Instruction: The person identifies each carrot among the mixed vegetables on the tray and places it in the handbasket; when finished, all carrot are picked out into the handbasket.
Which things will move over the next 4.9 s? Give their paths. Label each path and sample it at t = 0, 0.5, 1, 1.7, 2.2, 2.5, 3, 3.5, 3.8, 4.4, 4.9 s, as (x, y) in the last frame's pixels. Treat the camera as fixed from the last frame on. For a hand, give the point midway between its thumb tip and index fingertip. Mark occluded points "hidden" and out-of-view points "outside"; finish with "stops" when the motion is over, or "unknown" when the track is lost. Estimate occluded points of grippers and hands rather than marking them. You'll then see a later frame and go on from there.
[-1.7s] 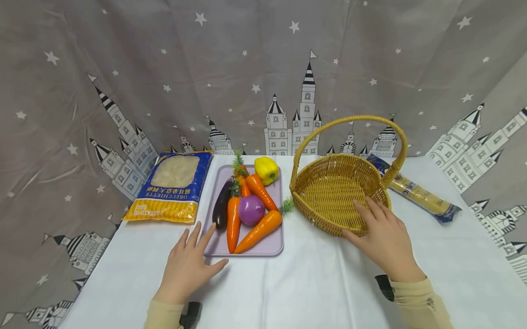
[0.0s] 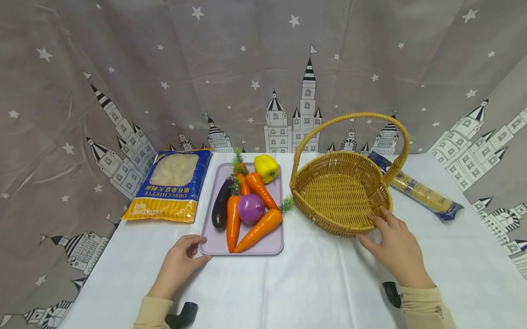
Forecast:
left hand: (198, 247) (197, 250) (197, 256) (197, 260) (198, 257) stops
right hand: (354, 226) (355, 226) (355, 227) (356, 233) (356, 229) (359, 226) (335, 229) (299, 235) (281, 239) (263, 233) (258, 228)

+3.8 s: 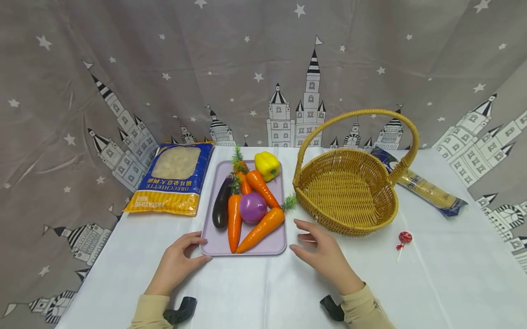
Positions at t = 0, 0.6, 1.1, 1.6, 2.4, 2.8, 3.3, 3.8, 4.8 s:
orange carrot with green top: (263, 228) (263, 228) (261, 226) (256, 223) (258, 220) (254, 222) (250, 225) (250, 224) (254, 223)
right hand: (283, 234) (266, 228) (261, 223) (258, 217) (262, 209) (259, 206) (251, 205) (244, 204) (249, 203)

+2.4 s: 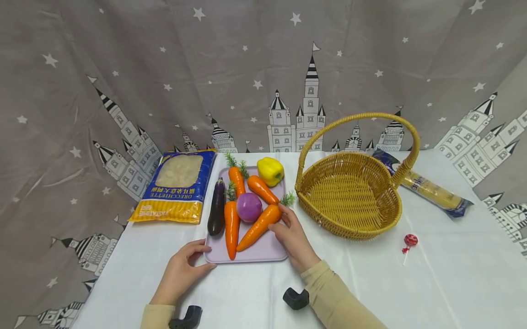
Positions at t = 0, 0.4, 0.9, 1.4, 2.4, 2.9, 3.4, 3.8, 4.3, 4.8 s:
orange carrot with green top: (260, 226) (256, 228) (252, 231) (252, 230) (256, 228) (258, 222) (272, 212) (300, 199) (337, 185) (355, 182)
right hand: (264, 214) (261, 211) (253, 210) (246, 210) (251, 208) (257, 201) (272, 189) (301, 177) (336, 167) (350, 164)

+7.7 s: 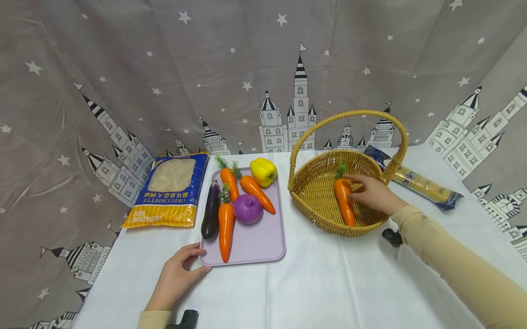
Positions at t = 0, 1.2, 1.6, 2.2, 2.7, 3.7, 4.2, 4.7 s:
right hand: (335, 186) (294, 194) (265, 218) (230, 235) (216, 230) (207, 225) stops

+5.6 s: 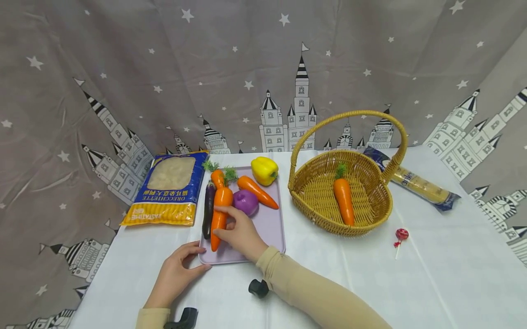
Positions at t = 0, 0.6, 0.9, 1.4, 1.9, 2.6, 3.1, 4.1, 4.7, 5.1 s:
orange carrot with green top: (220, 216) (228, 210) (239, 205) (294, 187) (345, 179) (340, 192) (334, 195) stops
right hand: (205, 218) (214, 215) (226, 211) (280, 196) (328, 186) (326, 196) (320, 202) (319, 205) (323, 198) (317, 192)

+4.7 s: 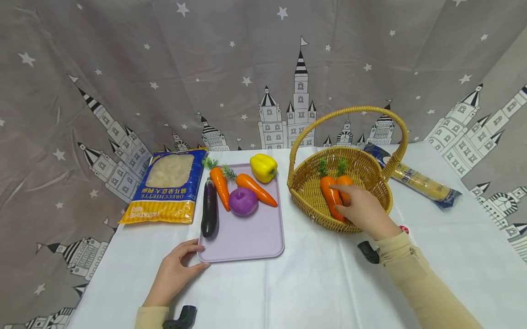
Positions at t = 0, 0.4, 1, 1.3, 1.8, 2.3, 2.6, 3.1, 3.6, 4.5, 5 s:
orange carrot with green top: (255, 189) (255, 189) (255, 189) (255, 189) (256, 188) (255, 187) (254, 186) (254, 185) (254, 187) (254, 184) (262, 178)
right hand: (322, 196) (317, 191) (276, 201) (262, 206) (257, 200) (253, 198) (251, 198) (249, 198) (250, 200) (252, 201) (261, 202)

